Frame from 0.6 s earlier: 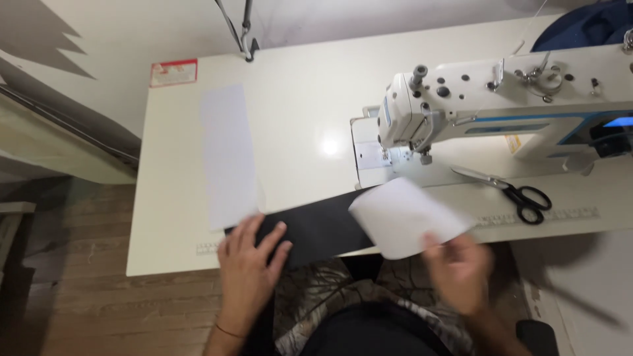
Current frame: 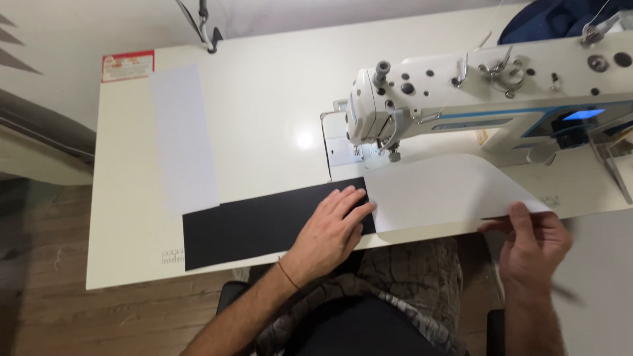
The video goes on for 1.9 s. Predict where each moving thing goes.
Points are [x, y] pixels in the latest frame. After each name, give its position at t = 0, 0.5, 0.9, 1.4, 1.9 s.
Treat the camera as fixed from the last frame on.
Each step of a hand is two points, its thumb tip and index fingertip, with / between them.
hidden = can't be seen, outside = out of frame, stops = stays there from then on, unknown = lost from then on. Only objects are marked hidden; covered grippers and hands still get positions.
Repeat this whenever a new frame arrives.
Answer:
black fabric strip: [277, 223] [277, 217] [280, 216] [280, 193] [281, 181]
white fabric strip: [455, 194] [449, 187] [455, 185] [450, 165] [448, 159]
left hand: [359, 226]/[372, 206] [354, 228]/[377, 203] [372, 216]/[373, 195] [373, 209]/[368, 174] [368, 205]/[365, 167]
right hand: [516, 204]/[516, 210] [451, 203]/[456, 193] [376, 209]/[371, 176] [371, 190]/[368, 156] [370, 181]/[371, 153]

